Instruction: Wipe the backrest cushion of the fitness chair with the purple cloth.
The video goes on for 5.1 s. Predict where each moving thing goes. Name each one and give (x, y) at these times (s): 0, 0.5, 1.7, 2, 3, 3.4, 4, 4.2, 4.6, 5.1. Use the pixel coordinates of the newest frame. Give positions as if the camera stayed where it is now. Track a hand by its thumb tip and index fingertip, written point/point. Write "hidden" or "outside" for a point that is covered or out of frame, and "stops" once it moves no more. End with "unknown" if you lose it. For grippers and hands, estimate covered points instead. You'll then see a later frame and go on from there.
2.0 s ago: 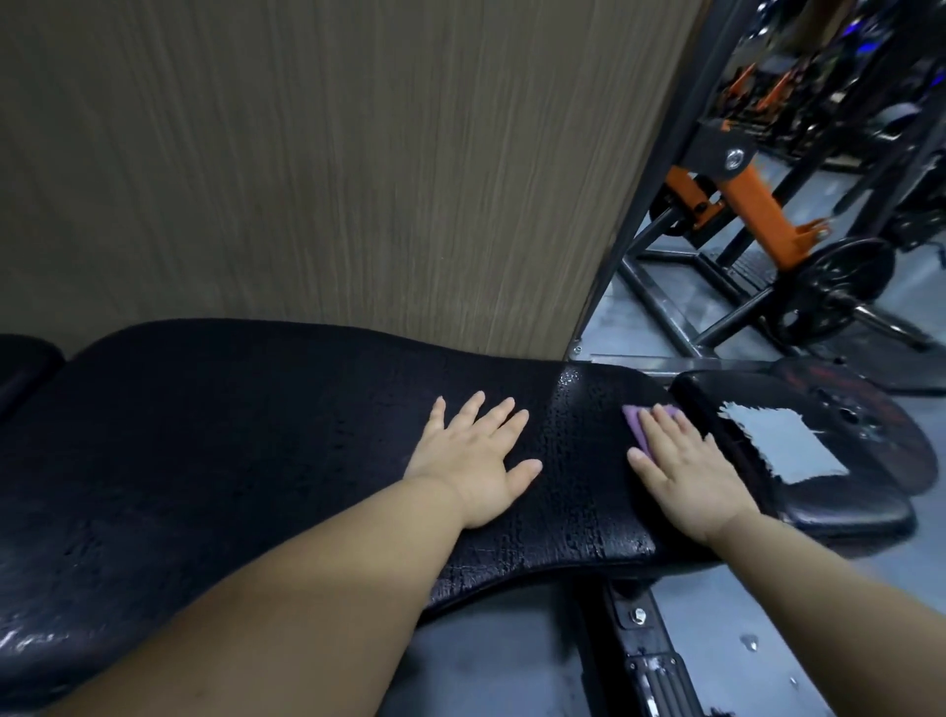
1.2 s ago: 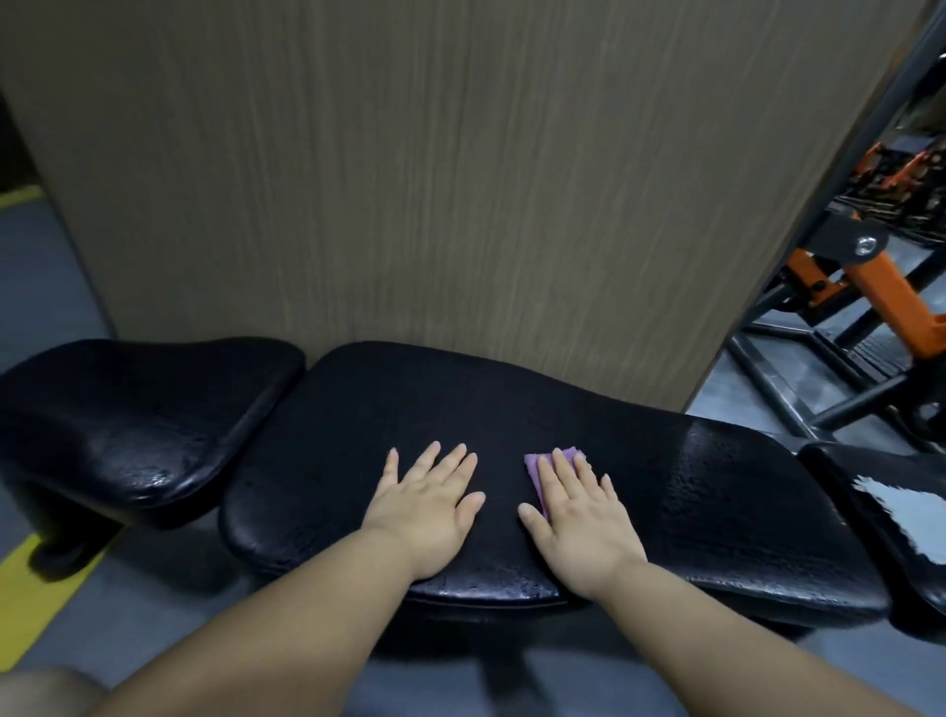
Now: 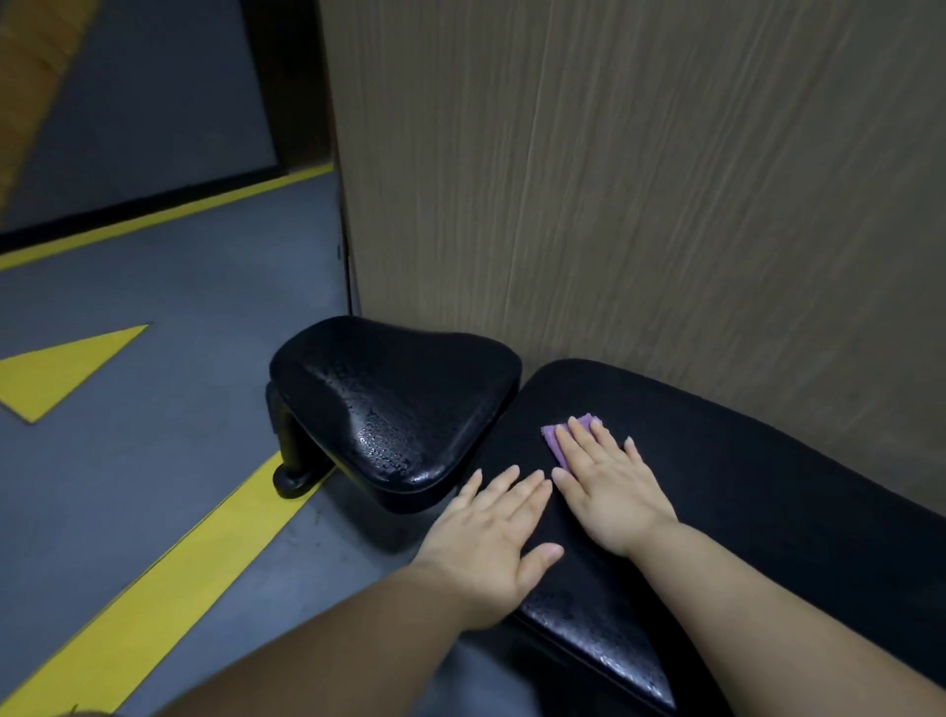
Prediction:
purple cloth: (566, 438) (519, 415) (427, 457) (433, 438) (494, 353) (501, 349) (432, 438) (408, 463) (410, 452) (426, 374)
left hand: (557, 549)/(551, 469) (485, 518)/(494, 447) (423, 478)/(430, 446) (438, 444)/(444, 391) (504, 356)/(499, 331) (511, 350)/(508, 325) (448, 459)/(447, 397) (415, 502)/(404, 455) (424, 472)/(405, 442) (452, 389)/(439, 350)
right hand: (558, 463)/(561, 417) (528, 434)/(517, 396) (492, 412)/(499, 382) (495, 407)/(498, 380) (499, 406)/(509, 368) (502, 405)/(517, 366) (497, 397)/(499, 378) (491, 409)/(500, 385) (477, 390)/(500, 379) (458, 377)/(497, 364)

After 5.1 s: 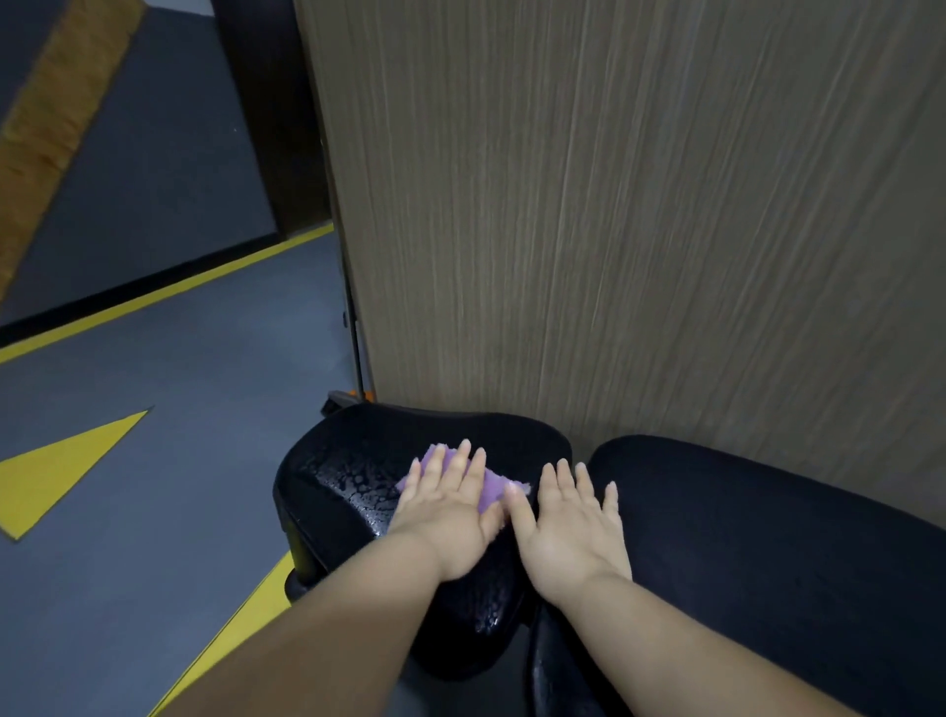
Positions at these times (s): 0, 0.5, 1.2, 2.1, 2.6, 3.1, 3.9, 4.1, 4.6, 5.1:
purple cloth: (467, 478) (494, 427) (461, 467) (398, 524) (424, 445) (453, 414) (394, 514) (389, 519) (410, 439) (433, 409)
left hand: (502, 497)/(478, 445) (516, 435)/(495, 400) (491, 488)/(480, 436) (424, 538)/(409, 475) (445, 456)/(431, 415) (464, 414)/(449, 391) (403, 540)/(404, 467) (398, 540)/(399, 468) (420, 446)/(411, 409) (440, 408)/(425, 387)
right hand: (510, 487)/(550, 457) (509, 492)/(545, 446) (504, 480)/(544, 448) (459, 489)/(484, 451) (460, 483)/(478, 449) (459, 485)/(474, 444) (465, 485)/(474, 443) (463, 482)/(472, 442) (455, 483)/(471, 441) (455, 482)/(468, 440)

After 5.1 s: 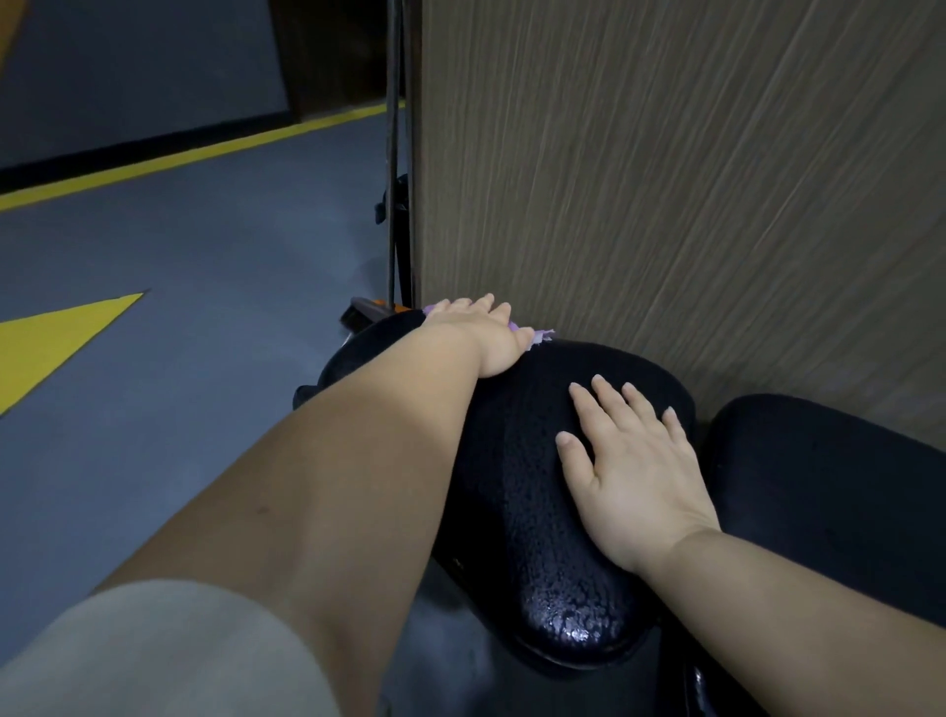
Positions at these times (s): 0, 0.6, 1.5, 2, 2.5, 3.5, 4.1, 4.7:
purple cloth: (511, 328) (419, 421) (464, 326) (456, 318) (374, 389) (447, 318) (418, 419) (513, 547)
left hand: (526, 327)/(501, 299) (444, 453)/(417, 366) (478, 331)/(457, 293) (466, 318)/(440, 285) (385, 403)/(346, 347) (457, 321)/(430, 287) (447, 443)/(414, 366) (550, 612)/(530, 509)

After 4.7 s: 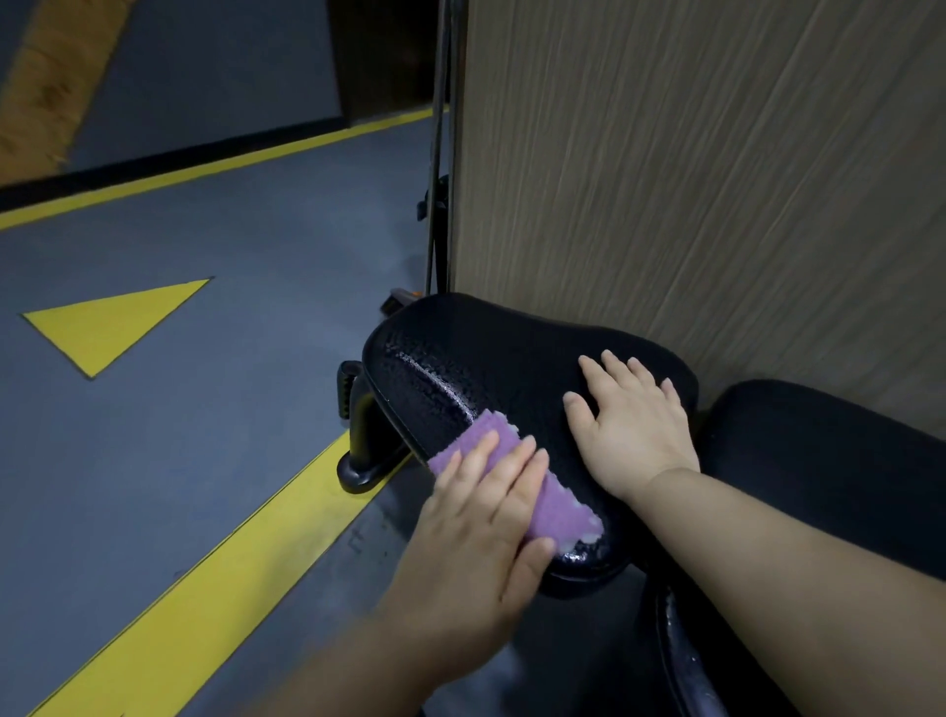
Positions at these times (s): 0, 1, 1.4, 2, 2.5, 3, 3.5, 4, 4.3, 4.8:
purple cloth: (520, 482) (574, 503) (611, 508) (633, 533) (677, 445) (685, 413) hidden hidden hidden (686, 408)
left hand: (547, 531)/(537, 455) (609, 556)/(617, 473) (615, 563)/(618, 537) (627, 577)/(646, 536) (544, 452)/(564, 434) (563, 421)/(572, 380) (565, 419)/(578, 379) (567, 420)/(579, 373) stops
right hand: (572, 390)/(585, 350) (628, 549)/(649, 536) (662, 487)/(664, 470) (695, 478)/(675, 465) (570, 456)/(633, 406) (591, 412)/(650, 381) (618, 371)/(686, 366) (597, 388)/(661, 374) (632, 327)/(695, 336) (578, 403)/(657, 382)

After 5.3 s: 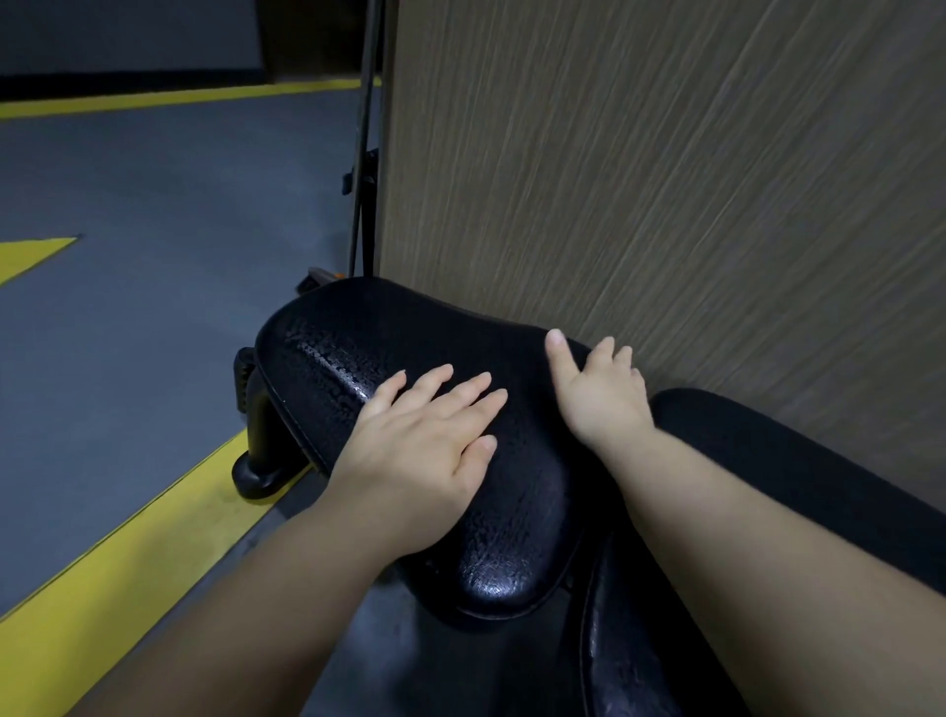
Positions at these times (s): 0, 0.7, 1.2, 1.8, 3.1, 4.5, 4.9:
purple cloth: (621, 401) (626, 379) (611, 352) (598, 370) hidden (546, 333) (409, 294)
left hand: (490, 429)/(511, 370) (495, 430)/(515, 369) (506, 391)/(511, 342) (501, 383)/(503, 332) (493, 377)/(479, 322) (403, 355)/(397, 322) (397, 355)/(392, 314)
right hand: (550, 334)/(610, 341) (523, 359)/(592, 344) (580, 334)/(605, 362) (597, 357)/(594, 326) (470, 298)/(471, 322) (538, 315)/(535, 343) (395, 271)/(404, 296)

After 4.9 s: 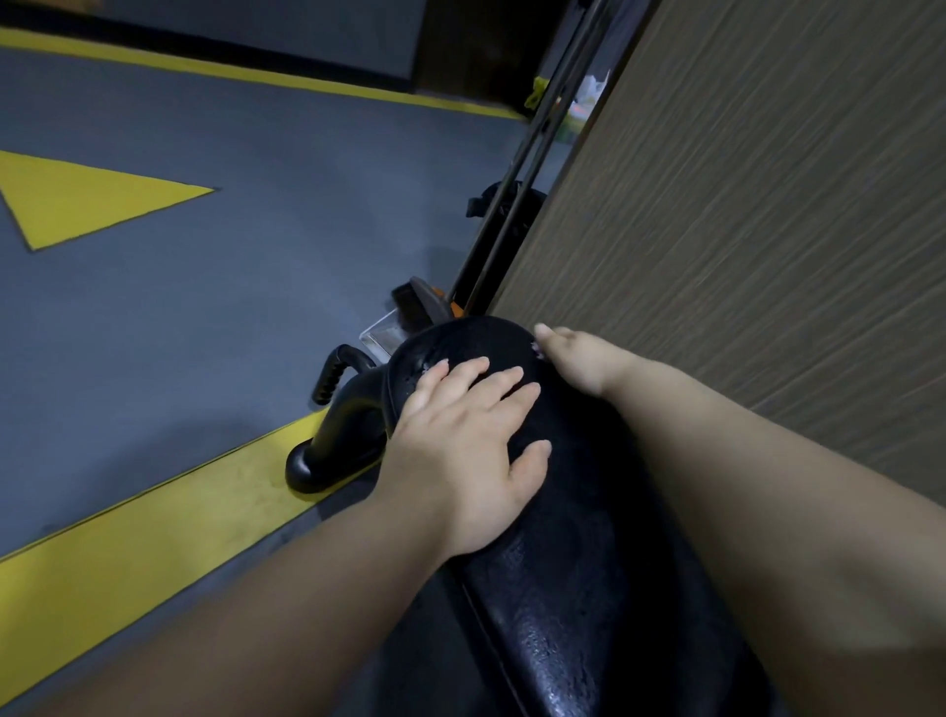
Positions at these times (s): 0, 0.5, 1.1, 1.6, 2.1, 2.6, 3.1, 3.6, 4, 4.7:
purple cloth: (538, 349) (601, 390) (474, 331) (434, 358) (451, 364) (474, 340) (437, 441) (431, 363) (461, 531) (455, 531)
left hand: (551, 434)/(537, 376) (540, 435)/(527, 389) (496, 407)/(491, 375) (361, 303)/(359, 293) (442, 319)/(435, 301) (480, 314)/(437, 322) (446, 421)/(368, 375) (429, 348)/(399, 341) (469, 511)/(384, 454) (468, 514)/(385, 461)
right hand: (535, 323)/(529, 347) (595, 367)/(584, 385) (462, 292)/(461, 337) (411, 300)/(417, 368) (533, 362)/(521, 333) (551, 393)/(561, 351) (551, 390)/(563, 353) stops

